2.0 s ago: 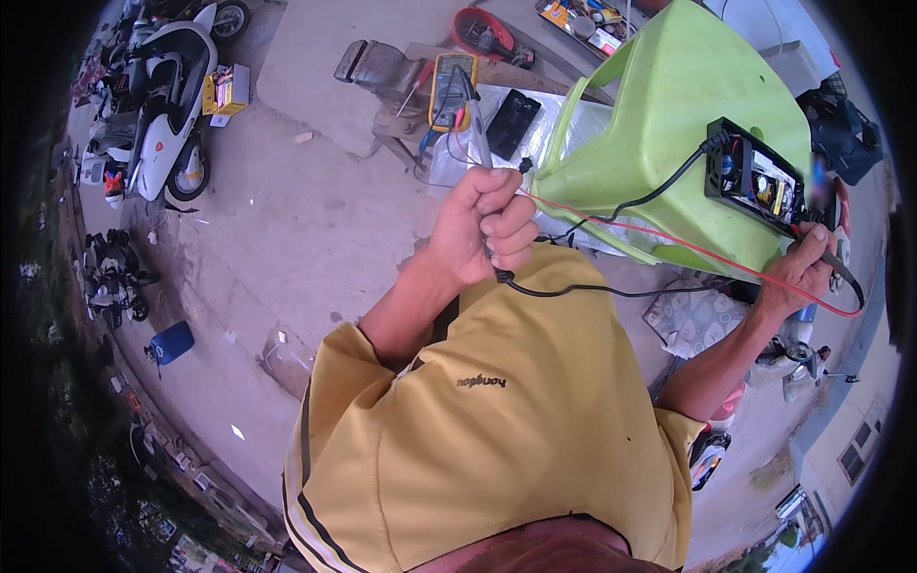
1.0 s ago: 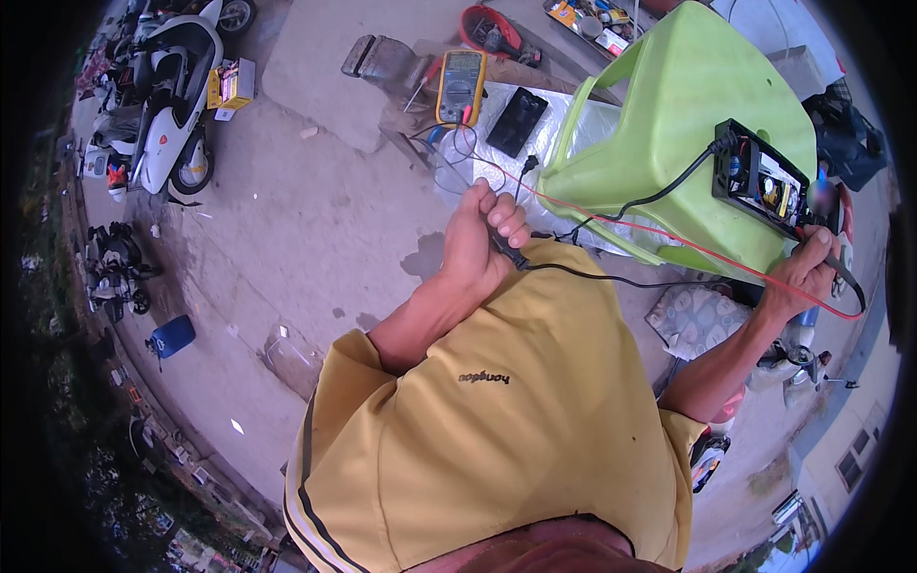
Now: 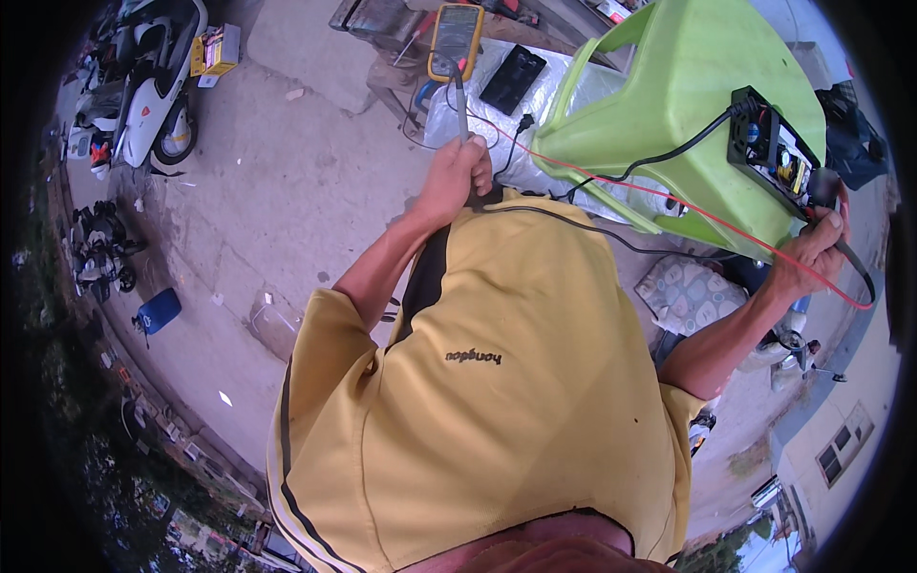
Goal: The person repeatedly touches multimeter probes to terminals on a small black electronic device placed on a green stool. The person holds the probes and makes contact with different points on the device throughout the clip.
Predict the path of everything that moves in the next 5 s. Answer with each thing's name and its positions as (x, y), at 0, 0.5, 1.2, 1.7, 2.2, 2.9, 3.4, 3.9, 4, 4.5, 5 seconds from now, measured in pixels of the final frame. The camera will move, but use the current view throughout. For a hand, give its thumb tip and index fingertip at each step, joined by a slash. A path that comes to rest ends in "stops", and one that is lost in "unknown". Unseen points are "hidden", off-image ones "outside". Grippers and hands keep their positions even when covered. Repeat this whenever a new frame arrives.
gray multimeter probe with black lead: (461, 112) (393, 102) (490, 120) (474, 152) (487, 142) (357, 66) (453, 123) (364, 76) (359, 87) (406, 106) (405, 109)
black charger output plug with cable: (476, 195) (445, 195) (503, 206) (500, 232) (511, 226) (470, 53) (493, 38) (435, 125) (426, 134) (457, 182) (452, 185)
left hand: (481, 141)/(476, 164) (424, 121)/(425, 156) (505, 161)/(516, 163) (495, 207)/(511, 204) (506, 192)/(514, 200) (440, 48)/(449, 43) (502, 65)/(489, 55) (399, 94)/(415, 98) (397, 106)/(411, 110) (441, 149)/(452, 158) (436, 149)/(448, 159)

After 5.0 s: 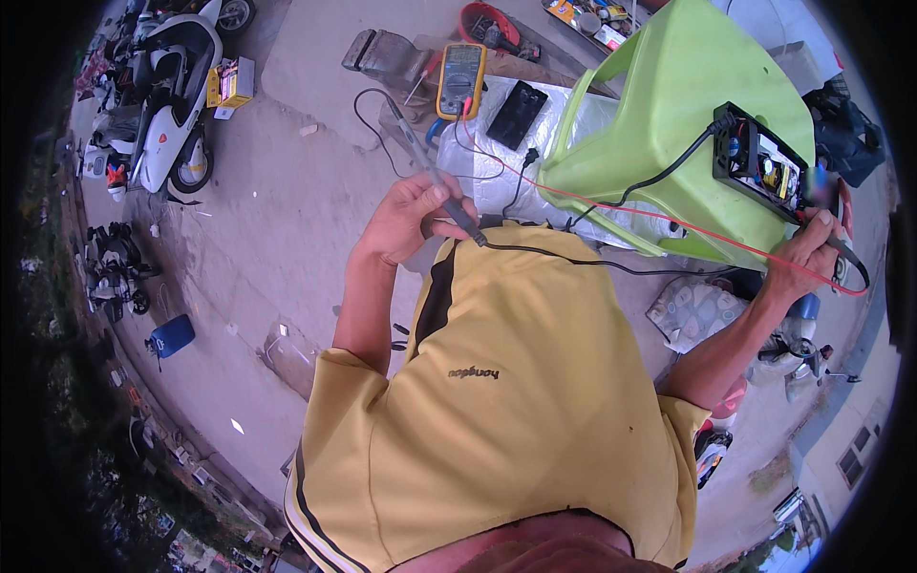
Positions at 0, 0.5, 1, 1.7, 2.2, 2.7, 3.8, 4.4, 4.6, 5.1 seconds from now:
gray multimeter probe with black lead: (415, 148) (472, 188) (475, 183) (352, 97) (349, 102) (490, 167) (479, 184) stops
black charger output plug with cable: (461, 218) (493, 271) (478, 260) (445, 145) (455, 86) hidden (480, 265) stops
left hand: (445, 184)/(457, 194) (491, 244)/(502, 251) (482, 231)/(488, 241) (385, 125)/(420, 100) (416, 84)/(431, 76) (484, 131)/(488, 113) (484, 240)/(489, 243) unknown

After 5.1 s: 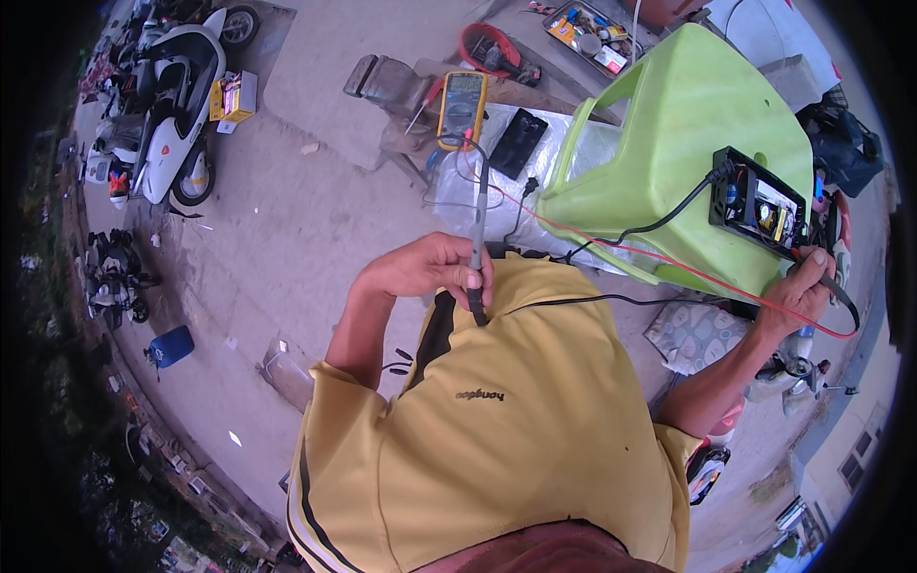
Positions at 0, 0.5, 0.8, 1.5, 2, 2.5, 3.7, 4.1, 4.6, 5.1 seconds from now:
gray multimeter probe with black lead: (480, 223) (491, 253) (500, 247) (393, 187) (376, 226) (364, 277) (412, 204) (413, 210) (429, 218) (396, 140)
gray multimeter probe with red lead: (825, 281) (835, 306) (832, 318) (831, 301) (822, 283) (821, 272) (820, 277) (822, 281) (828, 302) (836, 330)
black charger output plug with cable: (476, 304) (478, 316) (484, 307) (480, 212) (483, 228) (477, 256) (443, 184) (442, 182) (451, 190) (467, 170)
left hand: (483, 280)/(486, 285) (486, 298)/(490, 308) (493, 290)/(496, 304) (442, 200)/(467, 192) (474, 237)/(460, 217) (468, 261)/(448, 246) (450, 187)/(435, 175) (450, 184)/(434, 172) (462, 191)/(445, 175) (459, 160)/(456, 159)
right hand: (821, 250)/(803, 250) (832, 277)/(815, 274) (833, 292)/(818, 286) (828, 270)/(811, 268) (821, 255)/(802, 253) (816, 245)/(799, 244) (817, 250)/(800, 246) (819, 253)/(801, 253) (826, 274)/(809, 273) (837, 314)/(826, 306)

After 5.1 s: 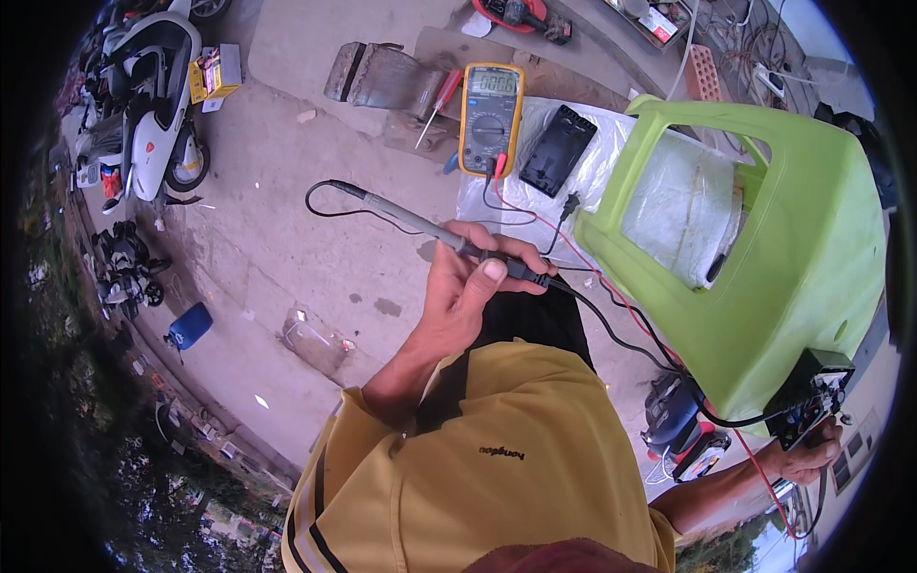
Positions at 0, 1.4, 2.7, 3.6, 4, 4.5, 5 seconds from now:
gray multimeter probe with black lead: (405, 218) (532, 295) (616, 189) (589, 293) (563, 236) (424, 283) (409, 292)
gray multimeter probe with red lead: (825, 458) (825, 456) (828, 438) (826, 437) (828, 436) (830, 432) (833, 430)
black charger output plug with cable: (509, 266) (489, 408) (728, 304) (727, 296) (707, 284) (529, 341) (498, 342)
left hand: (499, 256)/(492, 242) (485, 369)/(513, 380) (723, 290)/(716, 252) (726, 301)/(711, 291) (695, 285)/(684, 253) (524, 335)/(514, 310) (491, 333)/(483, 318)
right hand: (832, 445)/(829, 430) (833, 438)/(828, 423) (839, 419)/(829, 397) stops

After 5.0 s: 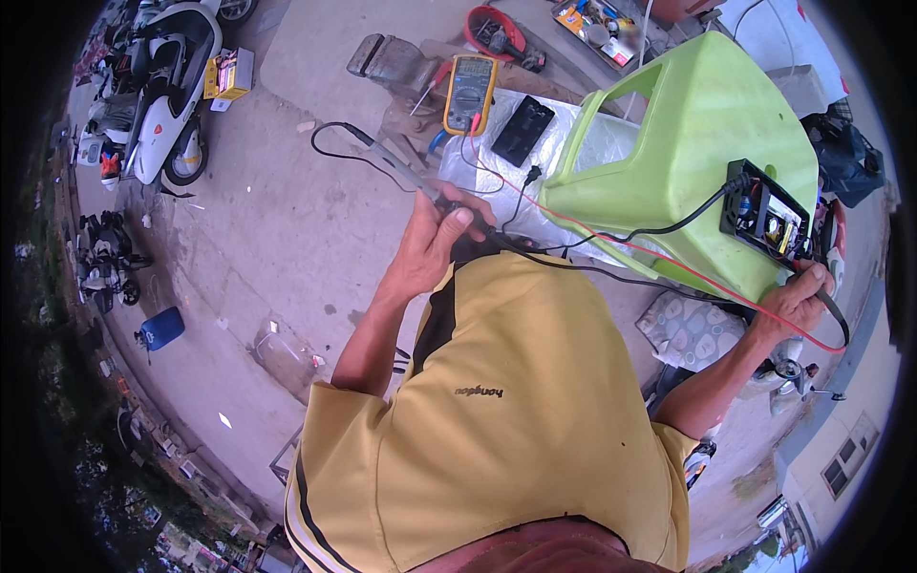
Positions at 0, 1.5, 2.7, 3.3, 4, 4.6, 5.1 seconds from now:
gray multimeter probe with black lead: (401, 168) (371, 168) (375, 182) (398, 153) (465, 212) (362, 165) (466, 189)
gray multimeter probe with red lead: (821, 294) (822, 294) (817, 291) (820, 288) (822, 287) (823, 311) (637, 305)
black charger output plug with cable: (470, 221) (450, 197) (449, 191) (458, 205) (458, 284) (471, 216) (575, 268)
left hand: (464, 207)/(458, 200) (452, 194)/(441, 183) (445, 186)/(435, 181) (460, 189)/(453, 185) (474, 261)/(467, 257) (451, 196)/(447, 182) (569, 264)/(562, 232)
right hand: (821, 266)/(802, 264) (821, 266)/(802, 264) (817, 264)/(799, 262) (819, 264)/(800, 261) (819, 261)/(804, 257) (826, 284)/(812, 269) (597, 299)/(635, 267)

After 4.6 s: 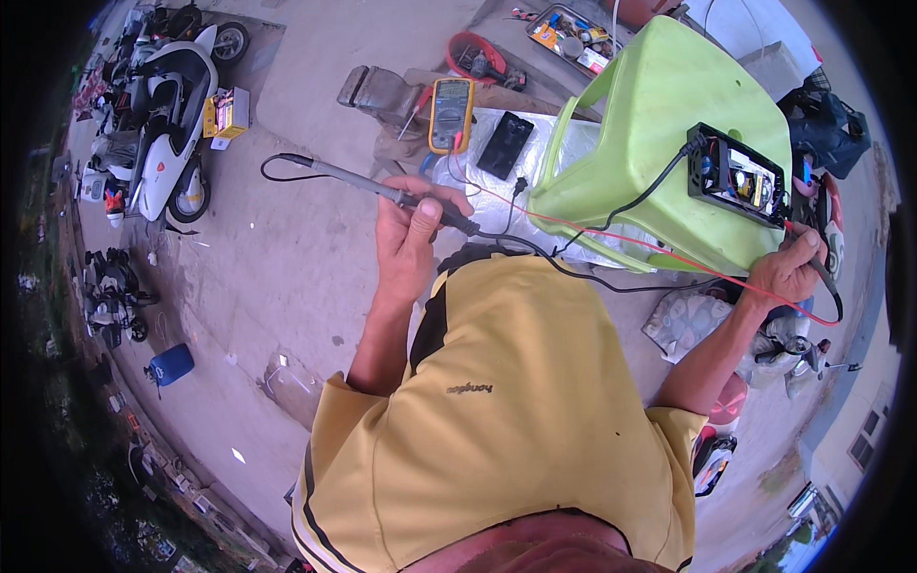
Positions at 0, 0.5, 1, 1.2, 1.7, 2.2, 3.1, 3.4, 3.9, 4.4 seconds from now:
gray multimeter probe with black lead: (351, 178) (436, 183) (426, 231) (421, 236) (442, 240) (430, 247) (408, 202) (421, 190) stops
gray multimeter probe with red lead: (815, 264) (615, 279) (591, 276) (589, 276) (589, 278) (580, 283) (801, 246) (797, 240) (797, 221) (792, 210)
black charger output plug with cable: (451, 216) (546, 247) (555, 250) (555, 250) (555, 257) (541, 261) (503, 223) stops
left hand: (431, 199)/(428, 188) (537, 241)/(528, 214) (513, 239)/(528, 213) (509, 246)/(516, 221) (526, 256)/(532, 240) (511, 256)/(516, 240) (467, 211)/(468, 200) (473, 200)/(473, 190) stops
right hand: (813, 235)/(797, 226) (576, 279)/(606, 241) (551, 267)/(570, 241) (549, 271)/(566, 244) (552, 269)/(568, 242) (548, 275)/(567, 239) (798, 219)/(782, 219) (792, 211)/(778, 215) (784, 196)/(780, 205) (782, 191)/(784, 201)

